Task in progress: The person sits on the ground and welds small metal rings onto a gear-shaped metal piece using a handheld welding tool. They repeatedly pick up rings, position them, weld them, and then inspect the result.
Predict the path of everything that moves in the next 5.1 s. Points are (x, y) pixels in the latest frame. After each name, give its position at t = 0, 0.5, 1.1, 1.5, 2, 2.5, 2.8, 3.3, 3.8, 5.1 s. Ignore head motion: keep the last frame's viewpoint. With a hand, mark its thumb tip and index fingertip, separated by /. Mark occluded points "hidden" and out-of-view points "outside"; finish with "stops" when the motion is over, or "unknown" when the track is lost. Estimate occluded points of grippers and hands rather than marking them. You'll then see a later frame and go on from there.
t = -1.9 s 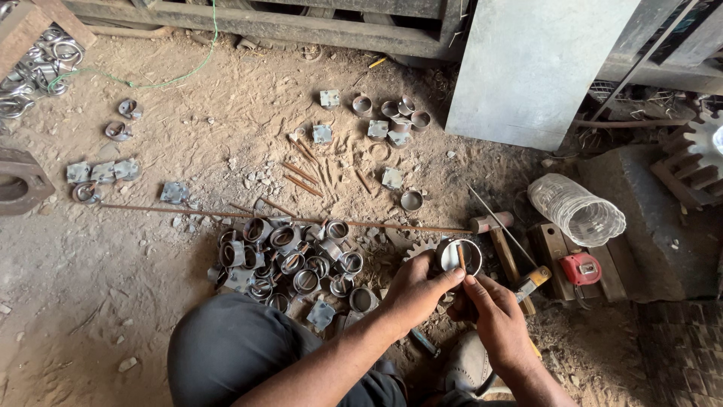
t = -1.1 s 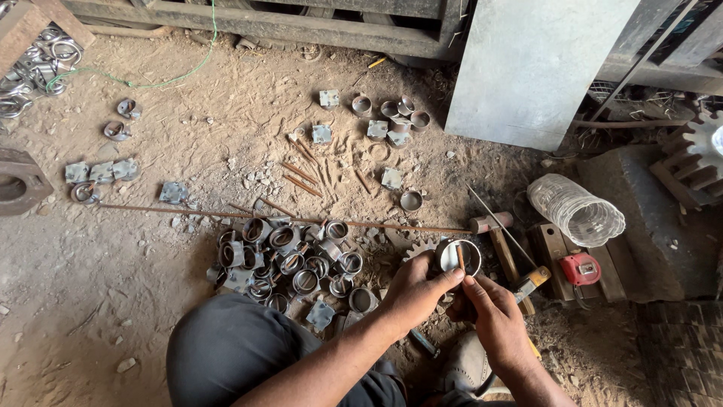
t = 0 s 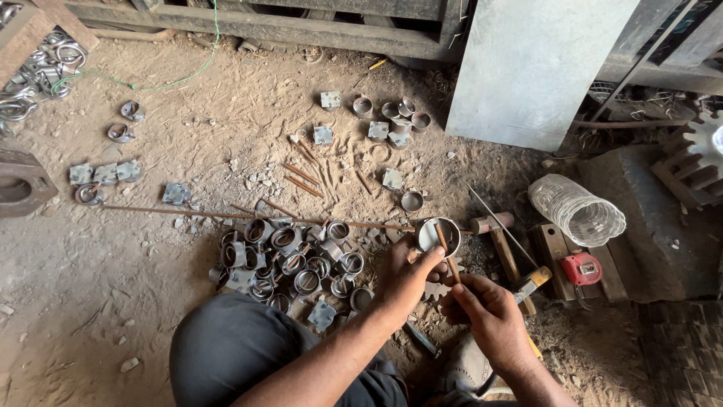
wide steel ring with base plate: (438, 237) (440, 240) (440, 239) (441, 238) (435, 233) (433, 233) (428, 234) (415, 230) (404, 234) (415, 247)
short rusty metal rod: (448, 256) (447, 254) (448, 253) (449, 252) (444, 250) (442, 249) (437, 251) (430, 247) (417, 255) (424, 266)
left hand: (439, 247)/(441, 248) (439, 253)/(444, 252) (439, 252)/(445, 249) (446, 253)/(448, 245) (441, 248)/(443, 237) (439, 248)/(440, 234) (433, 247)/(437, 236) (429, 246)/(429, 240) (411, 247)/(415, 241) (422, 259)/(421, 243)
right hand: (458, 286)/(444, 283) (457, 287)/(440, 284) (456, 287)/(442, 285) (454, 288)/(443, 282) (454, 288)/(446, 283) (456, 285)/(444, 287) (451, 288)/(445, 287) (468, 283)/(473, 272) (580, 218)/(573, 211) (543, 189)/(538, 193)

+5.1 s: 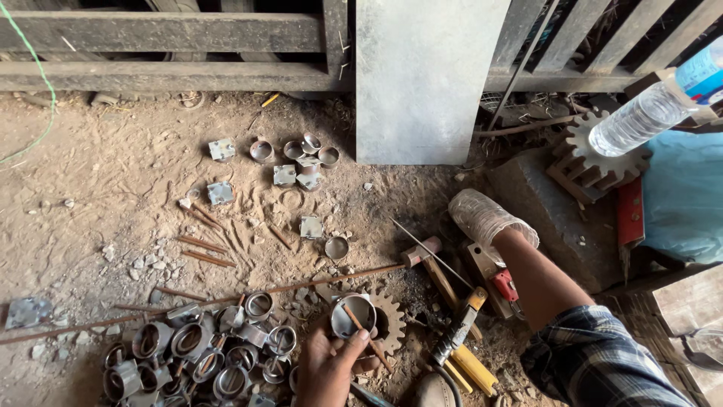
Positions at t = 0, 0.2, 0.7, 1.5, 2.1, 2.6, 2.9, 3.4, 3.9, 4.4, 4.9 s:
wide steel ring with base plate: (354, 317) (355, 317) (356, 315) (370, 324) (384, 329) (388, 331) (387, 333) (387, 329) (350, 304) (352, 309) (358, 311)
short rusty metal rod: (367, 337) (370, 339) (370, 335) (379, 351) (400, 372) (398, 377) (405, 381) (396, 370) (368, 330) stops
thin steel ring: hidden hidden hidden (414, 329) (391, 334) (394, 336) (388, 344) (388, 342) (351, 304) (353, 309) (359, 311)
left hand: (364, 332)/(360, 308) (365, 332)/(362, 310) (367, 330)/(364, 316) (379, 344)/(379, 329) (393, 356)/(389, 336) (396, 362)/(392, 337) (395, 366)/(392, 337) (393, 362)/(390, 337) (360, 329)/(363, 306) (360, 331)/(367, 311) (363, 334)/(371, 316)
right hand: (467, 211)/(463, 214) (466, 210)/(463, 214) (473, 226)/(472, 227) (427, 348)/(426, 320) (404, 363)/(392, 344) (403, 367)/(393, 348) (403, 378)/(386, 358) (408, 373)/(392, 359) (388, 371)/(389, 356) (387, 370)/(383, 368) (387, 368)/(379, 371)

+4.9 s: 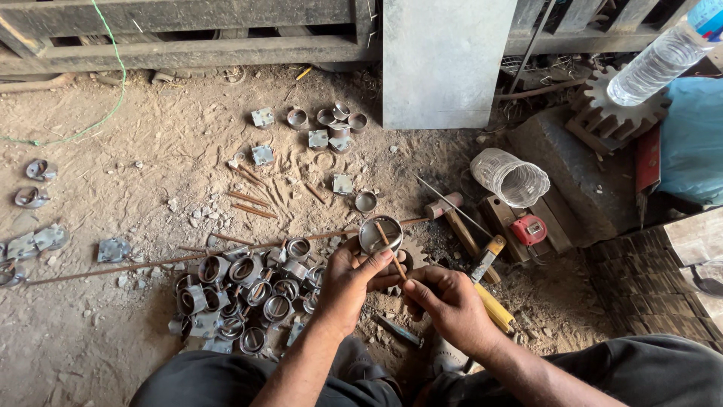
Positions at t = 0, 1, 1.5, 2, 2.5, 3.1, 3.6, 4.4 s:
wide steel ring with base plate: (381, 235) (382, 236) (386, 238) (391, 243) (398, 251) (396, 254) (387, 248) (386, 245)
thin steel ring: (382, 235) (383, 236) (387, 238) (392, 243) (399, 252) (396, 256) (387, 249) (387, 246)
left hand: (385, 251)/(392, 242) (387, 253)/(395, 246) (391, 256)/(397, 249) (397, 263)/(400, 257) (405, 272)/(408, 256) (392, 258)/(383, 238) (371, 241)/(372, 239) (370, 242)/(371, 237)
right hand: (407, 284)/(399, 290) (406, 286)/(396, 290) (408, 285)/(401, 294) (408, 288)/(407, 290) (407, 283)/(405, 282) (408, 280)/(405, 280) (436, 251)/(413, 266) (426, 255)/(413, 262)

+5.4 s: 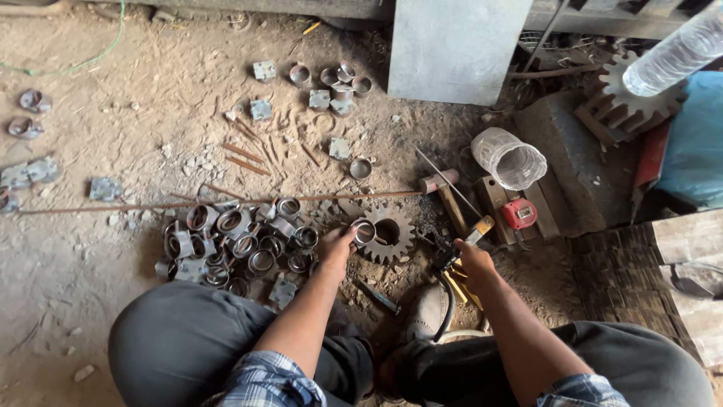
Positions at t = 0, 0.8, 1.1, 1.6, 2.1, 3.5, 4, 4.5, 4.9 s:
yellow and black welding electrode holder: (465, 243) (501, 244) (529, 269) (500, 280) (488, 288) (490, 288) stops
left hand: (354, 231)/(354, 230) (346, 219)/(333, 216) (361, 236)/(358, 218) (358, 243)/(359, 229) (355, 244)/(356, 232) (358, 244)/(358, 231) stops
right hand: (456, 241)/(457, 249) (500, 245)/(499, 250) (512, 260)/(519, 259) (468, 289)/(485, 283) (455, 307)/(475, 295) (470, 299)/(477, 291) stops

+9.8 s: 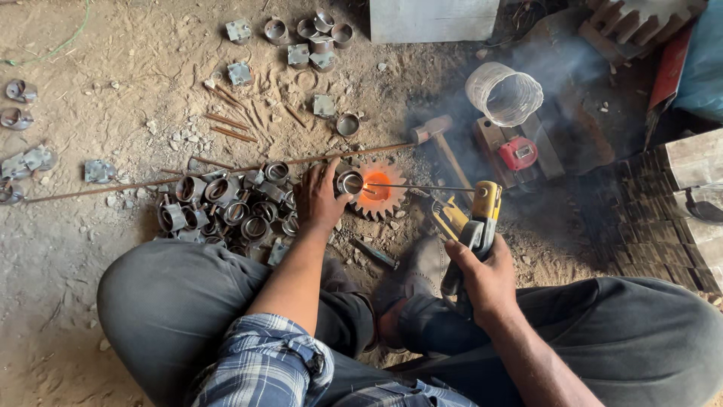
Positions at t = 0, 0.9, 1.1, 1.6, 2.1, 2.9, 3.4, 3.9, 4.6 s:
yellow and black welding electrode holder: (478, 226) (483, 225) (485, 224) (490, 222) (491, 222) (496, 221) (478, 223) stops
left hand: (350, 198)/(335, 159) (351, 198)/(334, 156) (351, 197)/(338, 171) (348, 191)/(339, 203) (340, 180)/(336, 179) (346, 194)/(357, 154) (349, 194)/(362, 153) (352, 181)/(359, 149) (350, 191)/(362, 153)
right hand: (452, 245)/(464, 239) (456, 241)/(468, 232) (458, 240)/(468, 231) (465, 235)/(476, 229) (466, 235)/(475, 230) (466, 232)/(477, 230) (450, 240)/(463, 232) stops

